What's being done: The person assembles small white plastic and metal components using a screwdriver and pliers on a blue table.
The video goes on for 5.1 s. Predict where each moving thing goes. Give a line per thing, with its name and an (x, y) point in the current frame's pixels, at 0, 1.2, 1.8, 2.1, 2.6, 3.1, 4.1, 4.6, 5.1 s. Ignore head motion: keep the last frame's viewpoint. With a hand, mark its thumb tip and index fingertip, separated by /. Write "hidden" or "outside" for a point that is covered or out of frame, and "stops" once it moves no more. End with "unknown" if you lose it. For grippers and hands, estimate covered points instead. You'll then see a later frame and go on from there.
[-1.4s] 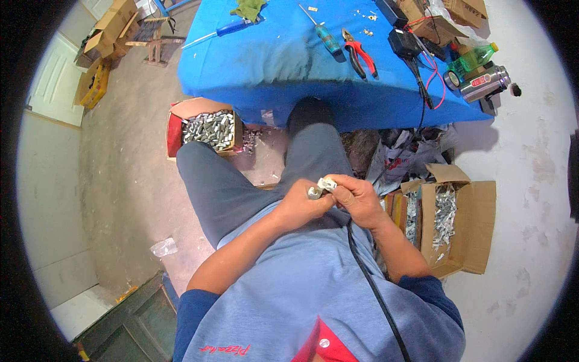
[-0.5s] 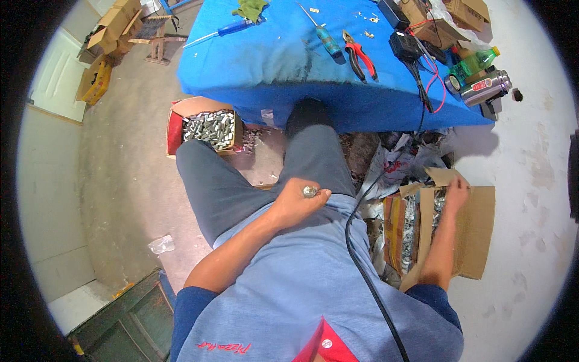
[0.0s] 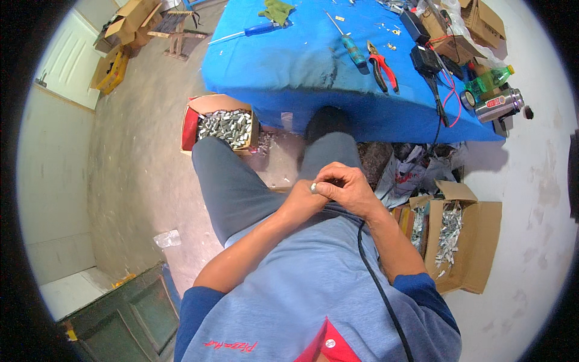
small silver metal motor: (315, 188) (317, 187) (319, 186) (315, 188) (315, 185) (317, 187) (317, 184) (339, 154) hidden
left hand: (337, 190)/(329, 201) (329, 191)/(319, 198) (327, 188)/(315, 188) (327, 191)/(316, 195) (330, 189)/(320, 194) (330, 188)/(317, 187) (335, 188)/(322, 203) (334, 190)/(322, 202) (308, 177)/(303, 191)
right hand: (320, 186)/(316, 182) (326, 183)/(320, 178) (341, 169)/(324, 173) (325, 180)/(319, 177) (330, 174)/(321, 172) (328, 181)/(321, 171) (352, 173)/(334, 166) (343, 158)/(342, 146) (311, 108)/(310, 100)

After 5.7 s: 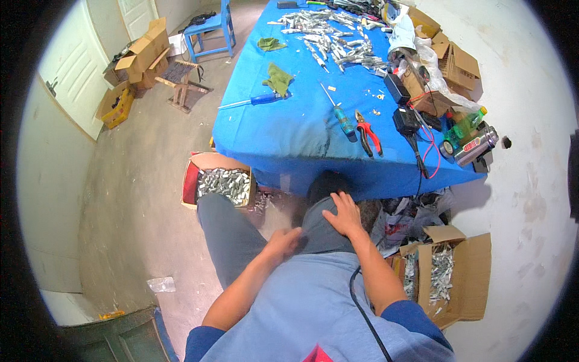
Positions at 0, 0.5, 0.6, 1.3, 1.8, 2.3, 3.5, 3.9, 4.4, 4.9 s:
teal-handled screwdriver: (338, 111) (338, 111) (338, 111) (338, 111) (338, 111) (338, 111) (334, 110) (336, 113) (358, 167) (348, 178)
long white plastic and metal mechanism: (319, 62) (319, 62) (319, 62) (319, 62) (318, 59) (315, 61) (294, 137) stops
left hand: (299, 228)/(294, 239) (285, 229)/(280, 240) (282, 229)/(279, 239) (285, 228)/(282, 238) (270, 235)/(270, 244) (264, 234)/(266, 241) (274, 141)/(262, 153) (289, 150)/(273, 153) (291, 152)/(278, 152) (292, 153)/(280, 151)
right hand: (324, 215)/(334, 196) (312, 171)/(318, 168) (314, 172)/(318, 171) (341, 122)/(342, 118) (318, 67)/(325, 64) (320, 71)/(324, 70) (334, 119)/(337, 105) (337, 129)/(346, 123) (373, 171)/(366, 168) (368, 187)/(364, 174)

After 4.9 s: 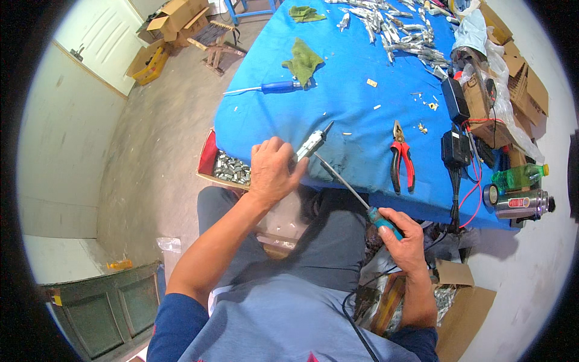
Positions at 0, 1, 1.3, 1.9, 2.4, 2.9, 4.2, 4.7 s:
teal-handled screwdriver: (365, 206) (368, 188) (372, 184) (366, 179) (362, 189) (365, 178) (361, 184) (362, 183)
long white plastic and metal mechanism: (308, 148) (302, 142) (302, 142) (300, 139) (298, 140) stops
right hand: (382, 230)/(382, 212) (388, 210)/(384, 191) (392, 203)/(386, 184) (385, 195)/(380, 180) (381, 196)/(375, 189) (382, 194)/(379, 178) (374, 203)/(372, 185) (377, 195)/(374, 181)

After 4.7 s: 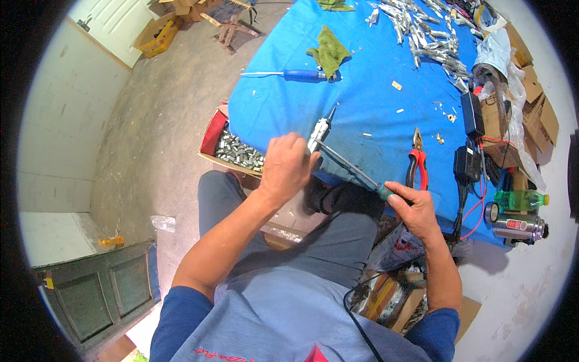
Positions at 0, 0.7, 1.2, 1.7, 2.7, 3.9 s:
left hand: (316, 156)/(305, 150) (316, 158)/(307, 150) (317, 159)/(307, 150) (315, 158)/(306, 150) (296, 163)/(295, 154) (296, 154)/(299, 148)
right hand: (390, 200)/(388, 185) (387, 206)/(387, 190) (396, 203)/(393, 185) (389, 205)/(387, 191) (390, 212)/(389, 194) (385, 211)/(382, 191)

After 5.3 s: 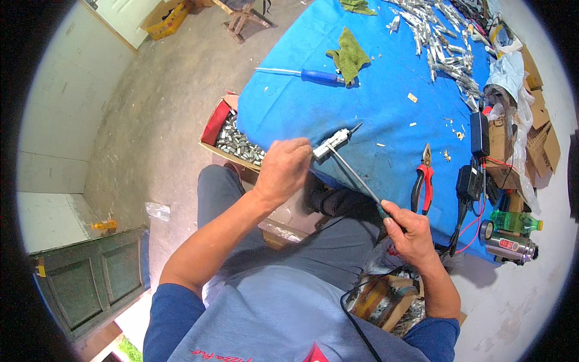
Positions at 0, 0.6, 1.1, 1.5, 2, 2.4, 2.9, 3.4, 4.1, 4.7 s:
teal-handled screwdriver: (375, 200) (361, 202) (394, 206) (353, 167) (356, 178) (343, 203) (340, 200) (355, 280) (347, 277) (348, 277)
long white plastic and metal mechanism: (330, 144) (325, 143) (327, 145) (331, 154) (336, 189) (328, 228) (326, 235) (311, 203) (307, 210) (306, 213)
left hand: (308, 158)/(311, 150) (300, 152)/(302, 145) (304, 154)/(302, 150) (311, 169)/(307, 167) (330, 222)/(325, 212) (292, 205)/(286, 198) (314, 246)/(304, 240) (312, 218)/(303, 217) (309, 224)/(300, 219) (309, 227)/(300, 221)
right hand: (387, 223)/(385, 203) (374, 220)/(369, 206) (396, 229)/(400, 208) (342, 186)/(345, 176) (347, 199)/(344, 185) (348, 232)/(341, 216) (355, 211)/(345, 209) (361, 306)/(366, 281) (355, 302)/(358, 279) (355, 300)/(356, 279)

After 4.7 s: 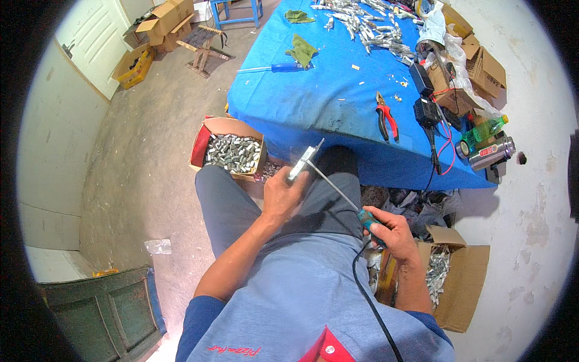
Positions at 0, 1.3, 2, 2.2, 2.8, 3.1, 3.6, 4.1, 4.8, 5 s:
teal-handled screwdriver: (356, 208) (350, 208) (346, 167) (347, 164) (349, 156) (350, 151) (355, 151) (353, 157) stops
long white plastic and metal mechanism: (301, 164) (304, 158) (299, 130) (301, 129) (301, 124) (302, 124) (303, 127) (303, 121) stops
left hand: (307, 173)/(298, 176) (308, 168)/(299, 172) (304, 138)/(296, 146) (308, 136)/(302, 147) (306, 129)/(303, 147) (308, 130)/(307, 148) (310, 133)/(306, 148) (300, 125)/(295, 146) stops
right hand: (372, 226)/(364, 210) (361, 221)/(353, 209) (360, 175)/(351, 167) (360, 173)/(351, 165) (361, 163)/(353, 157) (360, 162)/(356, 148) (367, 163)/(362, 152) (366, 168)/(357, 157) stops

